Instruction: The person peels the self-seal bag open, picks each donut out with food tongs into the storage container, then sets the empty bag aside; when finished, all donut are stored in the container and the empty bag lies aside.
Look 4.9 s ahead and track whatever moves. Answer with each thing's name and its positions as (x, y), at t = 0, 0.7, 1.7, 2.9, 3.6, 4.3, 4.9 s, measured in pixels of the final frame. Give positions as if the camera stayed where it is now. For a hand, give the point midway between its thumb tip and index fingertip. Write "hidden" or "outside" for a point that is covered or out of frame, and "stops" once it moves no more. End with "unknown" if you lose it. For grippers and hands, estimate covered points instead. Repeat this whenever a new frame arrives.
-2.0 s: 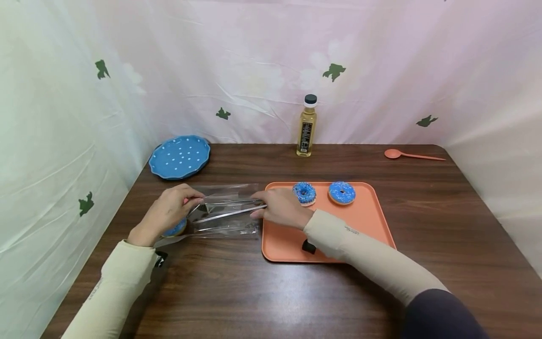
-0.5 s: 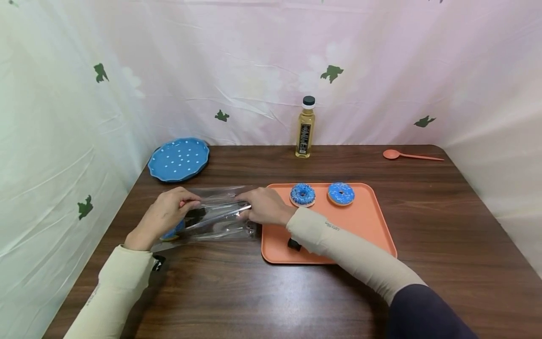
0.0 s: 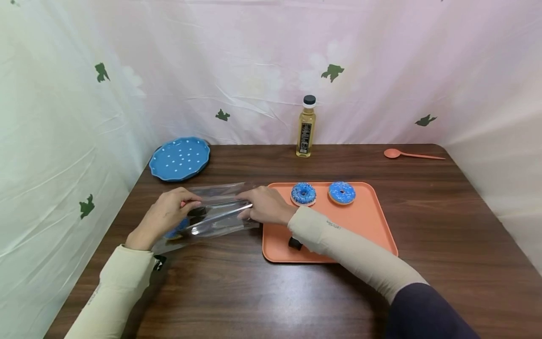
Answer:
metal food tongs: (217, 211) (243, 208) (254, 211) (313, 212) (342, 230) (350, 232) (338, 218)
blue sprinkled donut: (178, 227) (206, 217) (221, 217) (275, 212) (300, 228) (306, 231) (306, 232)
right hand: (237, 209) (270, 208) (274, 212) (339, 219) (369, 236) (377, 238) (366, 223)

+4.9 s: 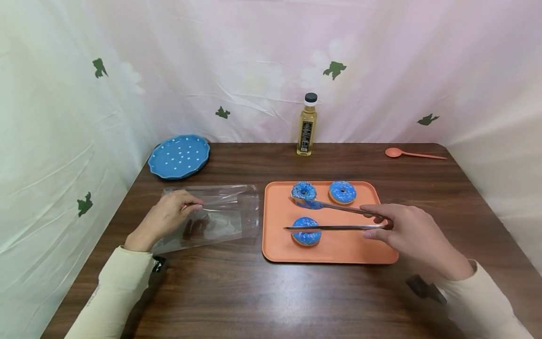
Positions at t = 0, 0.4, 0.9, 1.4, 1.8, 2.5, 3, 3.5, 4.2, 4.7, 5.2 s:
metal food tongs: (339, 218) (316, 205) (289, 203) (276, 197) (275, 194) (269, 203) (274, 204) (249, 203) (224, 205) (216, 208) (222, 206)
right hand: (367, 223) (343, 209) (313, 204) (298, 198) (298, 196) (291, 205) (292, 209) (268, 208) (246, 208) (243, 209) (246, 206)

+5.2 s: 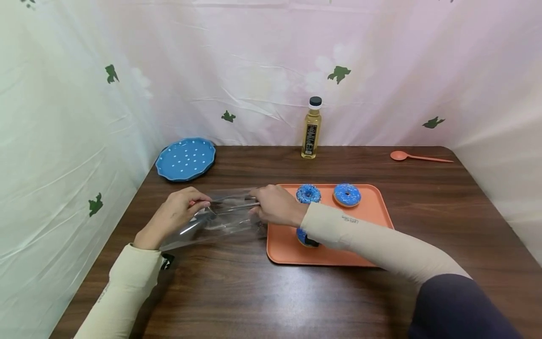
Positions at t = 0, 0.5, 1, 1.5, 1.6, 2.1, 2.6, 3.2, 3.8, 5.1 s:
metal food tongs: (227, 207) (260, 206) (278, 207) (268, 205) (268, 204) (265, 207) (272, 205) (301, 209) (348, 217) (401, 239)
pink sprinkled donut: hidden (219, 210) (231, 213) (230, 210) (230, 210) (231, 211) (234, 210) (262, 208) (303, 209) (350, 228)
right hand: (251, 207) (283, 210) (298, 214) (286, 209) (285, 208) (283, 215) (290, 210) (326, 217) (379, 229) (438, 256)

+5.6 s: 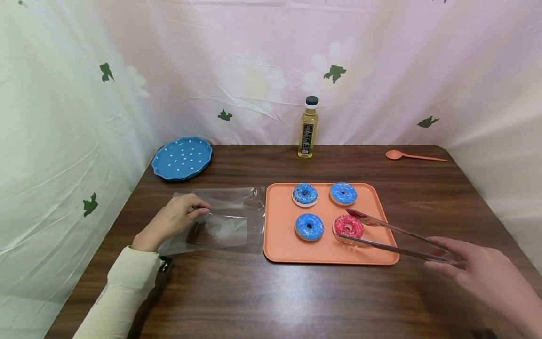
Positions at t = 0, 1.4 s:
metal food tongs: (400, 239) (420, 210)
left hand: (211, 212) (219, 228)
right hand: (436, 254) (453, 228)

